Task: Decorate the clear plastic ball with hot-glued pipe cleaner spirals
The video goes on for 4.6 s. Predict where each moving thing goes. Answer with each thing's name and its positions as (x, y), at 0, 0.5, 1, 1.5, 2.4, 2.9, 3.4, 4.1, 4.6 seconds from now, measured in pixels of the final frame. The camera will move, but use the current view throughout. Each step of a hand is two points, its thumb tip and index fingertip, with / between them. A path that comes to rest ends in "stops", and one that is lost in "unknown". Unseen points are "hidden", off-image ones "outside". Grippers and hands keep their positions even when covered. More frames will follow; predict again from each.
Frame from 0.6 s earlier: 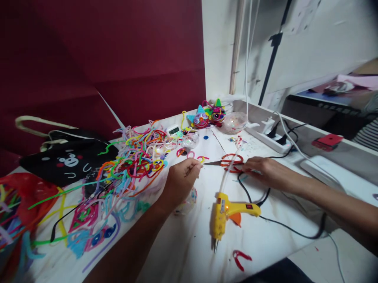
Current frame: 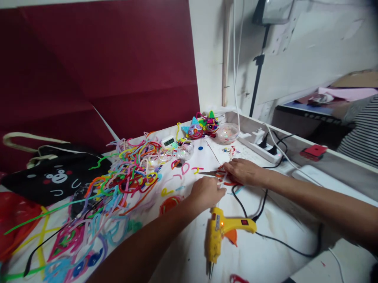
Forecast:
red-handled scissors: (219, 173) (254, 175) (271, 163) (260, 163) (257, 171) (258, 170) (257, 168) (255, 178) (252, 182)
pale pink pipe cleaner: (213, 151) (213, 151) (215, 152) (218, 154) (221, 151) (223, 151) (226, 150) (222, 153) (215, 165)
left hand: (222, 189)/(219, 190) (218, 186)/(216, 188) (214, 158)/(219, 163) (221, 150)/(224, 154) (228, 152)/(232, 157) (234, 158)/(239, 162) (237, 154)/(241, 159) (226, 151)/(226, 153) (212, 160)/(213, 161)
right hand: (227, 179)/(223, 172) (273, 175)/(261, 170) (283, 178)/(268, 160) (246, 174)/(246, 163) (243, 174)/(246, 176) (242, 174)/(250, 177) (239, 167)/(248, 174) (250, 177)/(251, 174) (215, 173)/(219, 182)

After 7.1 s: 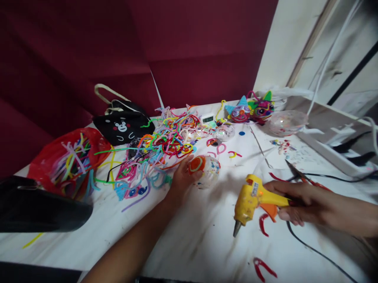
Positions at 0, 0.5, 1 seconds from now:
yellow hot glue gun: (257, 198) (257, 191) (239, 157)
left hand: (203, 171)/(195, 157) (199, 176)/(198, 163) (192, 169)/(200, 161)
right hand: (276, 211)/(257, 192) (266, 208)/(251, 189) (246, 178)/(251, 169)

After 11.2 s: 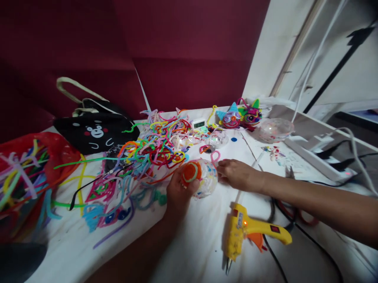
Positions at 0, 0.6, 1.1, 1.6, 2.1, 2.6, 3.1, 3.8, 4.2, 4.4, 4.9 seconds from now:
clear plastic ball with orange spiral: (200, 178) (203, 180) (207, 184) (208, 187) (208, 188) (207, 188) (208, 190) stops
pale pink pipe cleaner: hidden hidden (224, 168) (222, 179) (221, 180) (220, 184) (227, 190) (224, 190) (225, 189) (226, 188) (223, 183)
left hand: (197, 178)/(190, 166) (203, 183)/(193, 167) (206, 187)/(199, 170) (208, 190)/(202, 172) (208, 191)/(201, 172) (208, 191)/(201, 172) (210, 195)/(204, 175) (212, 198)/(205, 176) (210, 196)/(205, 176) (210, 196)/(205, 176) (208, 198)/(206, 177)
right hand: (216, 180)/(215, 175) (214, 180)/(212, 174) (231, 167)/(225, 170) (221, 183)/(222, 185) (216, 184)/(217, 186) (219, 187)/(221, 189) (223, 194)/(222, 195) (221, 193)/(222, 194) (223, 193)/(224, 192) (223, 192)/(223, 189) (221, 186)/(220, 186)

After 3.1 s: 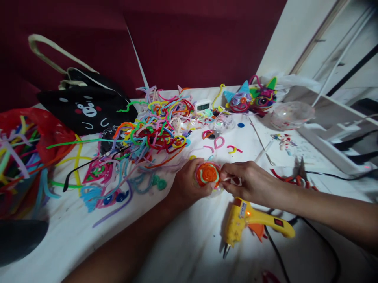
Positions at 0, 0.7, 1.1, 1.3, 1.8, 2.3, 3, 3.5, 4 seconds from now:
pale pink pipe cleaner: (230, 179) (228, 179) (228, 178) (230, 177) (226, 172) (226, 168) (225, 169) stops
right hand: (226, 183)/(225, 184) (223, 182)/(225, 183) (225, 182)/(227, 181) (225, 181)/(226, 178) (224, 175)/(223, 175) (222, 174)/(222, 174) (221, 177)/(223, 174) stops

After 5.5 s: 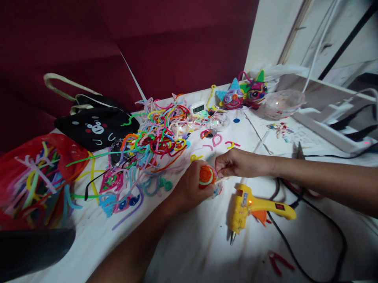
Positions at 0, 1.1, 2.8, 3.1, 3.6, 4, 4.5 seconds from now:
yellow hot glue gun: (250, 207) (250, 207) hidden (259, 143) (285, 139) (287, 142) (275, 168)
clear plastic ball with orange spiral: (209, 180) (209, 179) (197, 168) (193, 166) (200, 174) (204, 175) (211, 179)
pale pink pipe cleaner: (220, 173) (220, 177) (205, 150) (204, 153) (220, 164) (224, 171) (236, 178)
left hand: (212, 185)/(209, 169) (211, 186)/(209, 170) (193, 170)/(184, 149) (194, 171)/(180, 149) (203, 183)/(185, 151) (206, 187)/(189, 152) (212, 193)/(198, 154)

